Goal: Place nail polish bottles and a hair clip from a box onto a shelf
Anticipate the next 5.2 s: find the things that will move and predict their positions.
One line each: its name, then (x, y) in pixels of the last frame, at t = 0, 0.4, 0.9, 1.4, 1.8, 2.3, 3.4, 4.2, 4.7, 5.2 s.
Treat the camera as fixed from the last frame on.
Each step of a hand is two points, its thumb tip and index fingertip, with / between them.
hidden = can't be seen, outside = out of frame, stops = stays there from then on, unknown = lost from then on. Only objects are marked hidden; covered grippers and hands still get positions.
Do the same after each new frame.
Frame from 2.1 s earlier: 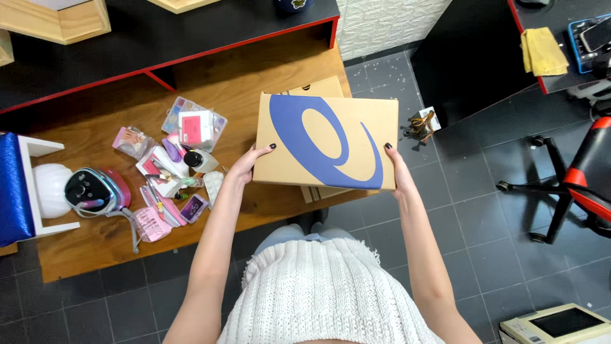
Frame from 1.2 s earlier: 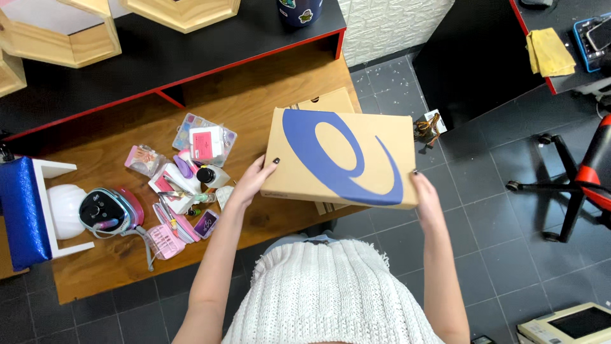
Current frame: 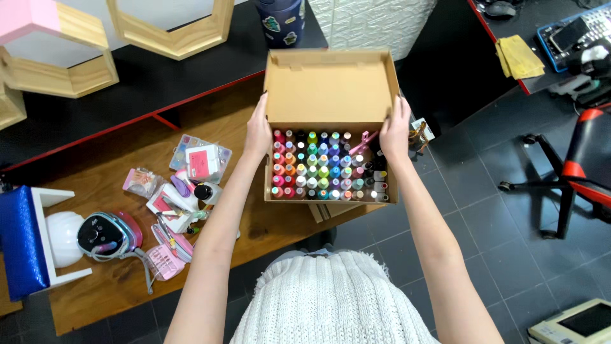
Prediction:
pink hair clip: (364, 142) (364, 142) (364, 142) (360, 147) (358, 149) (329, 161) (161, 194) (136, 88) (129, 70) (140, 68)
left hand: (263, 118)/(267, 92) (274, 123)/(275, 103) (281, 123)/(281, 114) (296, 184)/(301, 177) (295, 191)/(301, 184) (324, 189)/(312, 166) (143, 211)/(148, 198) (129, 102)/(124, 92) (136, 81)/(133, 76) (145, 78)/(141, 77)
right hand: (388, 119)/(396, 94) (382, 120)/(383, 108) (377, 127)/(383, 109) (367, 147)/(362, 131) (366, 146)/(365, 142) (338, 152)/(339, 147) (170, 206)/(167, 193) (146, 97)/(138, 89) (135, 70)/(128, 63) (148, 71)/(147, 55)

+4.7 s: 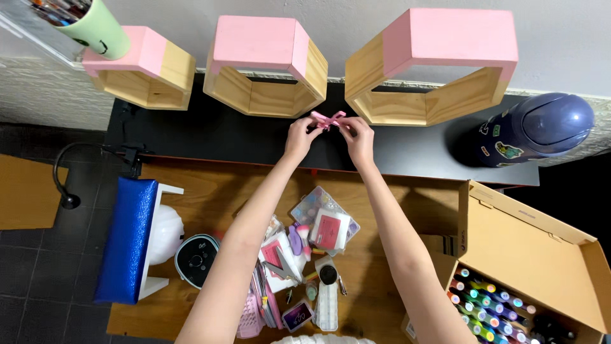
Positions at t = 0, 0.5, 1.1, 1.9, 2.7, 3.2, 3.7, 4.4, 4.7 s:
left hand: (324, 129)/(322, 123) (330, 128)/(326, 124) (327, 145)/(328, 124) (333, 192)/(338, 177) (391, 330)/(395, 322) outside/(464, 337) outside outside outside
right hand: (338, 128)/(338, 120) (342, 126)/(349, 111) (336, 146)/(335, 125) (360, 194)/(366, 176) outside (561, 329)/(568, 325) (572, 334)/(576, 334) outside (567, 342)/outside

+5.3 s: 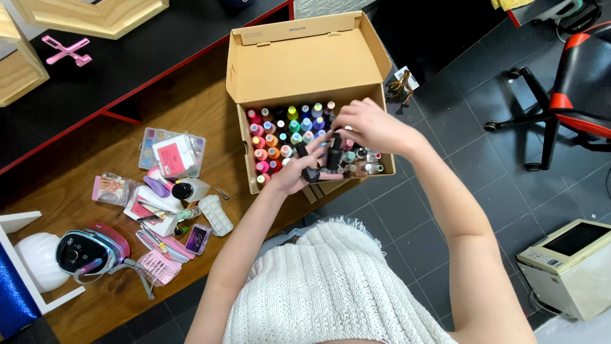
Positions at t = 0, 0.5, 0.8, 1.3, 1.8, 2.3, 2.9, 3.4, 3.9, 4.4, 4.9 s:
black nail polish bottle: (307, 166) (302, 168) (299, 166) (295, 166) (296, 167) (262, 188) (167, 260) (61, 318) (30, 298) outside outside
black nail polish bottle: (334, 154) (319, 157) (316, 155) (310, 156) (308, 158) (270, 179) (157, 268) (67, 304) outside outside outside
black nail polish bottle: hidden (365, 134) (365, 134) (364, 113) (360, 124) (313, 148) (174, 240) (100, 270) (38, 268) outside outside
left hand: (318, 169)/(336, 133) (311, 168)/(332, 143) (307, 167)/(328, 141) (306, 166)/(318, 145) (304, 150)/(315, 143) (262, 170)/(286, 148) (174, 244)/(181, 238) (53, 311)/(63, 301) (51, 295)/(43, 284) (11, 285)/(2, 283) outside
right hand: (337, 133)/(338, 131) (372, 136)/(372, 126) (375, 131)/(378, 126) (381, 106)/(373, 99) (357, 103)/(351, 105) (308, 121)/(288, 124) (159, 249)/(152, 241) (81, 265)/(81, 259) (16, 269)/(19, 260) outside outside

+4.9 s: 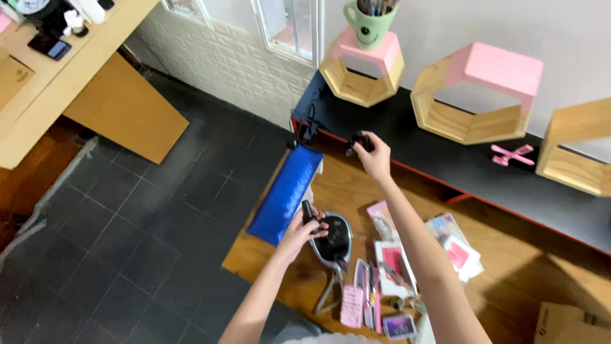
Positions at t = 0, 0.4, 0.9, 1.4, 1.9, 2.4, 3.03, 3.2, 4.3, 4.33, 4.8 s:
black nail polish bottle: (309, 217) (305, 202) (305, 197) (304, 194) (306, 189) (320, 158) (333, 148) (335, 134) (355, 104) (355, 105) hidden
black nail polish bottle: (354, 144) (331, 93) (323, 92) (321, 97) (321, 97) (321, 97) (321, 97) (321, 97) (321, 97) (321, 97) hidden
black nail polish bottle: (367, 143) (339, 92) (330, 92) (336, 99) (334, 96) (331, 97) (331, 97) (331, 97) (331, 97) (331, 97) hidden
left hand: (320, 222)/(317, 213) (311, 208)/(314, 200) (310, 204)/(313, 194) (309, 201)/(312, 191) (314, 196)/(310, 183) (321, 163)/(320, 153) (332, 157)/(330, 145) (328, 161)/(320, 145) (298, 202)/(300, 197) (299, 203)/(301, 198) (349, 235)/(353, 233)
right hand: (353, 145)/(357, 135) (331, 93)/(333, 85) (323, 93)/(325, 85) (336, 87)/(335, 86) (333, 92)/(332, 84) (341, 102)/(333, 102) (333, 142)/(330, 133) (336, 132)/(335, 121) (351, 106)/(358, 94) (355, 110)/(361, 100) (450, 253)/(454, 247)

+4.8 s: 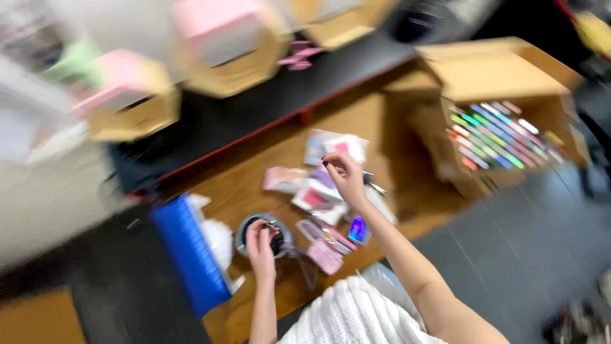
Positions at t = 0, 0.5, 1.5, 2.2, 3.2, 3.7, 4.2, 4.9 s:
slim black nail polish bottle: hidden hidden (533, 135) (527, 142) (523, 145) (499, 146) (517, 132) (520, 152)
white nail polish bottle with black cap: hidden hidden hidden hidden (542, 144) (507, 150) (525, 133) (529, 152)
clear nail polish bottle with black cap: hidden hidden hidden hidden hidden (540, 151) (576, 133) (540, 149)
left hand: (265, 228)/(265, 223) (370, 207)/(368, 203) (510, 156)/(514, 149) (520, 147)/(525, 139) (546, 155)/(533, 145) (515, 148)/(514, 147) (542, 121)/(537, 124) (546, 147)/(544, 143)
right hand: (328, 165)/(325, 159) (522, 172)/(522, 164) (537, 134)/(542, 129) (553, 138)/(554, 133) (555, 136)/(551, 133) (543, 156)/(545, 149) (580, 133)/(582, 127) (562, 132)/(554, 128)

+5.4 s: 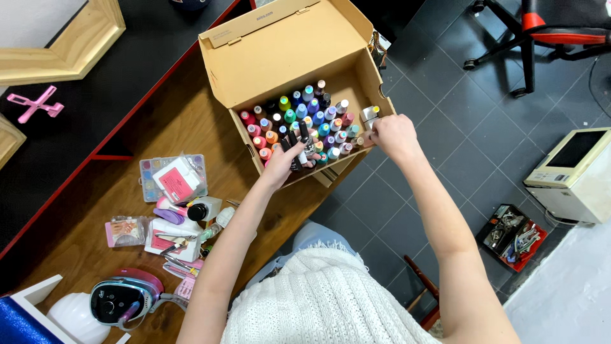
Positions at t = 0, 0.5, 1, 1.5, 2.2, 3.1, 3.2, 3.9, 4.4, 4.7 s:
slim black nail polish bottle: (290, 155) (280, 163) (231, 198) (161, 276) outside outside outside outside outside outside
white nail polish bottle with black cap: (300, 151) (290, 157) (239, 192) (157, 267) outside outside outside outside outside outside
clear nail polish bottle with black cap: (308, 141) (299, 148) (245, 180) (153, 254) outside outside outside outside outside outside
nude pink nail polish bottle with silver cap: (369, 137) (364, 124) (234, 171) (89, 298) outside outside outside outside outside outside
left hand: (311, 138)/(312, 131) (302, 144)/(301, 140) (248, 177)/(243, 163) (166, 257)/(165, 250) outside outside outside outside outside outside
right hand: (374, 135)/(377, 133) (380, 108)/(378, 104) (256, 128)/(253, 134) (93, 246)/(101, 251) outside outside outside outside outside outside

